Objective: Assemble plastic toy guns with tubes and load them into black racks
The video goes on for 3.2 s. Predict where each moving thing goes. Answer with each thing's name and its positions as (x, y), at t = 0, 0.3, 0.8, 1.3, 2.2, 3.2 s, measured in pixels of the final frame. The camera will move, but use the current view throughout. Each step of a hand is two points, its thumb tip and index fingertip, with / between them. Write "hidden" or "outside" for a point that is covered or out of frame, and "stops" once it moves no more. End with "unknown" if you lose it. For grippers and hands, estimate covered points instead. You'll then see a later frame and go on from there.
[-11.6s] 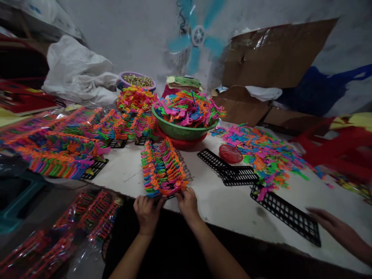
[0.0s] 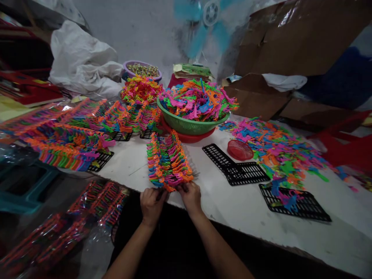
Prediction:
pink and orange toy guns: (184, 179) (184, 180) (202, 176) (204, 168) hidden hidden
bunch of mostly orange toy guns: hidden hidden hidden (178, 177) (204, 156) (211, 165)
bunch of multicolored toy guns: hidden hidden hidden (178, 156) (178, 156) (194, 142)
left hand: (166, 191)/(163, 190) (164, 191)/(162, 193) (162, 191)/(160, 193) (157, 193)/(153, 189) (162, 187)/(155, 189) (163, 190)/(157, 185)
right hand: (179, 184)/(182, 188) (178, 184)/(181, 188) (193, 181)/(195, 185) (173, 187)/(187, 172) (199, 163)/(210, 153) (186, 152)/(184, 153)

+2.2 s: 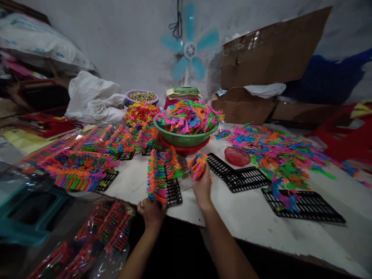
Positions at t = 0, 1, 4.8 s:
black plastic rack: (167, 180) (166, 181) (186, 203)
bunch of mostly orange toy guns: (198, 165) (207, 173) hidden
bunch of multicolored toy guns: (176, 167) (188, 154) hidden
left hand: (164, 200)/(158, 203) (165, 203)/(159, 199) (167, 190)/(172, 185)
right hand: (194, 172)/(203, 162) (183, 163)/(181, 164) unknown

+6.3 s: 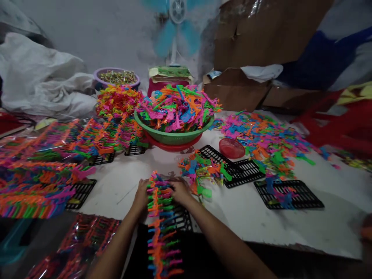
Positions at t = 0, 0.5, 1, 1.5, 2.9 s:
black plastic rack: (171, 217) (173, 216) (170, 217) (170, 218) (180, 214)
small bunch of green and pink toy guns: (159, 181) (170, 162) (143, 179) stops
bunch of green and orange toy guns: hidden hidden (161, 196) (161, 195) (174, 167)
left hand: (154, 190)/(159, 184) (156, 195)/(160, 185) (158, 208)/(163, 196) (163, 212)/(165, 196) (166, 202)/(171, 192)
right hand: (166, 189)/(161, 186) (160, 174)/(158, 174) (170, 200)/(160, 187) (165, 194)/(159, 192) (171, 177)/(168, 174)

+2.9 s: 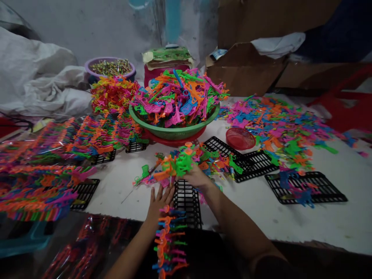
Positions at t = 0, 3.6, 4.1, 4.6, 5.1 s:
black plastic rack: (185, 213) (196, 192) stops
blue toy gun with orange trim: hidden (143, 179) (131, 182) (153, 197) (184, 217)
blue and pink toy guns: hidden (234, 200) (244, 191) (205, 197) (232, 205)
left hand: (170, 200)/(175, 189) (149, 186)/(144, 180) (142, 186)/(134, 189) (155, 204)/(160, 208) (188, 226)/(186, 221)
right hand: (173, 176)/(170, 173) (236, 206)/(232, 198) (244, 204)/(242, 200) (199, 210)/(199, 206) (220, 213)/(217, 207)

